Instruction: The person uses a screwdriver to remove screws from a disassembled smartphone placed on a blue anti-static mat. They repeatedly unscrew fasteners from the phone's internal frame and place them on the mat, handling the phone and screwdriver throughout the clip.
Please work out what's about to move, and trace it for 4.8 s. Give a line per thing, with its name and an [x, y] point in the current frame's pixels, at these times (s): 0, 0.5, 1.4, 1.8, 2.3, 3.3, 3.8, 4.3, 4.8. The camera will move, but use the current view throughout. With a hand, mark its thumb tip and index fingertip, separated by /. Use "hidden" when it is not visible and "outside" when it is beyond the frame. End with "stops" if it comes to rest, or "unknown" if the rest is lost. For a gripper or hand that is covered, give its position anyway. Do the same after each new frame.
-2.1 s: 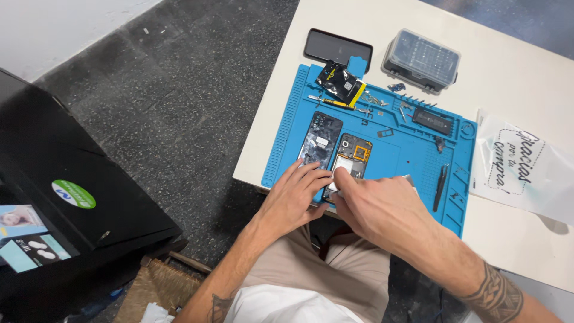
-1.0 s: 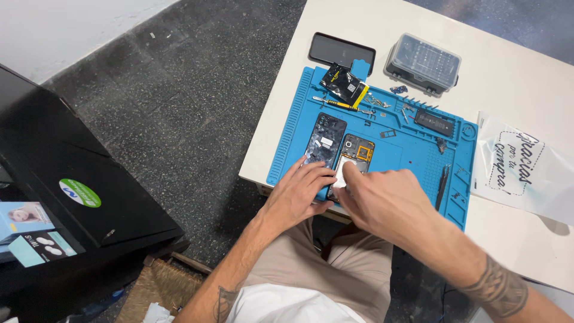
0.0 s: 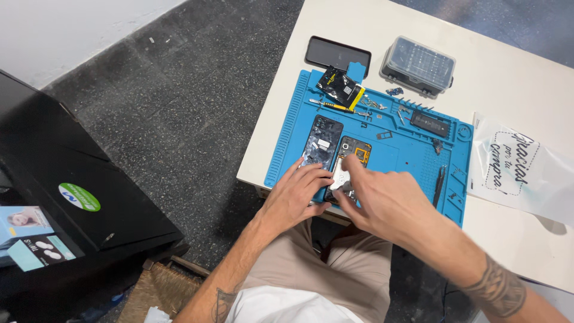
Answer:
black and white precision screwdriver: [345, 187] [356, 179] [475, 125] [409, 178] [377, 202] [378, 179] [430, 192] [391, 221] [390, 219]
left hand: [333, 203]/[330, 184] [333, 203]/[331, 182] [331, 203]/[333, 180] [352, 207]/[358, 190] [351, 205]/[350, 201] [351, 179]/[350, 180] [333, 182]/[332, 181] [338, 191]/[339, 187] [344, 194]/[344, 191]
right hand: [339, 193]/[349, 177] [350, 191]/[347, 175] [470, 129]/[476, 136] [400, 180]/[390, 175] [355, 204]/[356, 209] [352, 183]/[357, 190] [397, 194]/[378, 193] [356, 199]/[361, 202] [357, 199]/[359, 200]

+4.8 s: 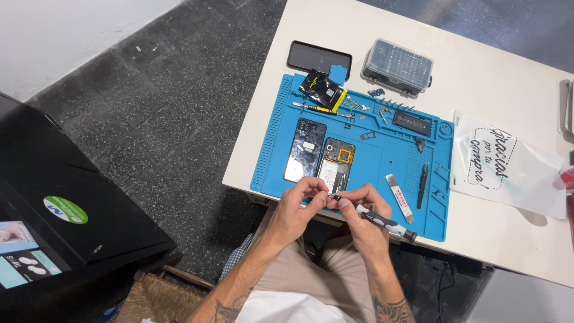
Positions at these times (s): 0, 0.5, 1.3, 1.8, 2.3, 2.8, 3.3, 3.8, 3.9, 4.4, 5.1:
black and white precision screwdriver: [374, 217] [375, 213] [333, 185] [330, 176] [327, 190] [324, 189] [326, 188] [328, 187] [328, 187] [360, 188] [398, 190]
left hand: [328, 194]/[329, 191] [324, 198]/[325, 186] [297, 186]/[304, 183] [327, 184]/[330, 183] [317, 207]/[318, 177] [317, 205]/[317, 180] stops
right hand: [342, 199]/[344, 200] [338, 194]/[340, 198] [313, 187]/[323, 196] [328, 190]/[331, 178] [322, 193]/[330, 182] [323, 186]/[335, 181] [330, 189]/[341, 183] [329, 183]/[342, 181] [324, 192]/[337, 180] [330, 185]/[339, 183] [375, 179]/[387, 190]

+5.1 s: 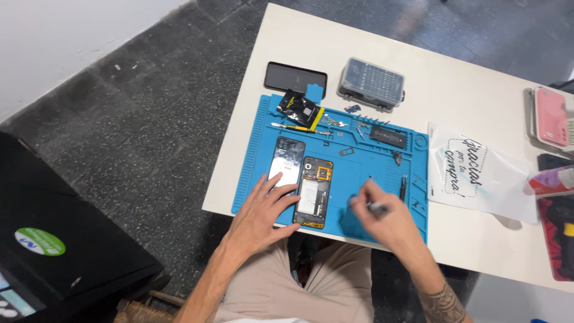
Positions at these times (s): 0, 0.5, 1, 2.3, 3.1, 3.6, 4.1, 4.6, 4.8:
black and white precision screwdriver: [375, 208] [424, 134] [428, 137] [345, 205] [359, 237] [362, 231] [363, 229] [365, 221] [381, 191]
left hand: [299, 225]/[299, 200] [299, 224]/[299, 198] [299, 225]/[299, 200] [321, 217]/[321, 218] [308, 208]/[308, 208] [309, 210]/[310, 210] [311, 210]/[311, 210] [313, 211]/[315, 205] [318, 219]/[313, 198]
right hand: [353, 198]/[365, 208] [423, 141]/[425, 134] [430, 147]/[430, 137] [325, 214]/[331, 222] [328, 224]/[333, 212] [329, 214]/[335, 222] [331, 213]/[337, 220] [331, 205]/[335, 215] [345, 177]/[352, 194]

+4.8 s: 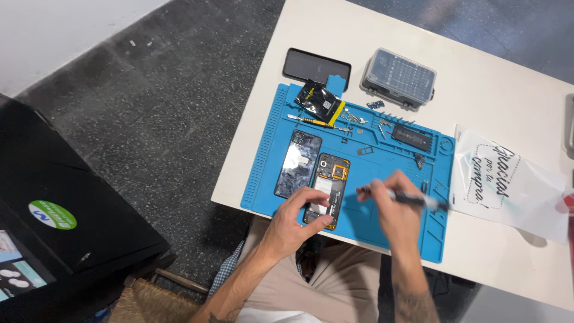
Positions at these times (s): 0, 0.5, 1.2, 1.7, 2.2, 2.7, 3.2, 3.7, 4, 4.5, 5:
black and white precision screwdriver: [404, 197] [382, 172] [367, 170] [368, 175] [369, 173] [369, 173] [371, 173] [371, 173] [367, 173] [367, 171] [362, 169]
left hand: [333, 221]/[328, 199] [342, 224]/[339, 212] [367, 183]/[372, 166] [305, 165]/[321, 157] [295, 189]/[309, 179] [306, 181]/[318, 172] [303, 178]/[317, 170] [308, 180]/[317, 170] [319, 190]/[332, 176] stops
right hand: [364, 179]/[371, 197] [354, 169]/[360, 183] [341, 178]/[352, 174] [368, 169]/[384, 171] [365, 173]/[374, 170] [363, 173]/[374, 171] [365, 173]/[376, 171] [371, 168]/[385, 171] [370, 169]/[381, 172] [366, 167]/[380, 169] [362, 172]/[374, 168]

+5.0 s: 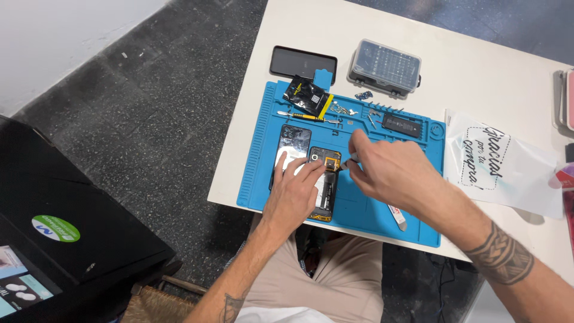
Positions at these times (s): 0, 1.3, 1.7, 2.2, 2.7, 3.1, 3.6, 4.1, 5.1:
black and white precision screwdriver: [352, 160] [448, 122] [460, 122] [397, 195] [367, 209] [401, 207] [391, 229] [389, 227] [385, 210]
left hand: [311, 185]/[324, 169] [306, 179]/[317, 168] [306, 179]/[316, 169] [358, 200]/[365, 192] [341, 187]/[343, 186] [331, 190]/[328, 191] [331, 204]/[330, 202] [332, 204]/[332, 203] [325, 203]/[324, 186]
right hand: [351, 163]/[363, 158] [441, 128]/[439, 126] [451, 125]/[450, 128] [372, 188]/[373, 189] [353, 199]/[344, 189] [386, 192]/[372, 188] [350, 210]/[361, 214] [350, 209]/[360, 214] [346, 194]/[352, 202]

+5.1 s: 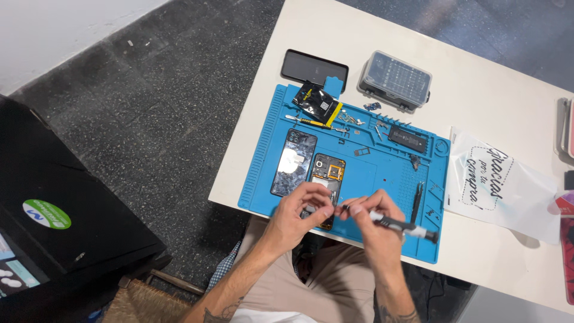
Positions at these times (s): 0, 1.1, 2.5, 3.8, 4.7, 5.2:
black and white precision screwdriver: [391, 223] [355, 166] [354, 164] [346, 168] [452, 150] [458, 146]
left hand: [330, 211]/[330, 194] [343, 173]/[346, 161] [324, 196]/[312, 169] [320, 197]/[314, 168] [323, 190]/[311, 169] [316, 191]/[316, 181]
right hand: [352, 204]/[358, 213] [327, 178]/[336, 169] [350, 166]/[361, 156] [345, 167]/[354, 164] [440, 152]/[441, 149] [446, 145]/[446, 147]

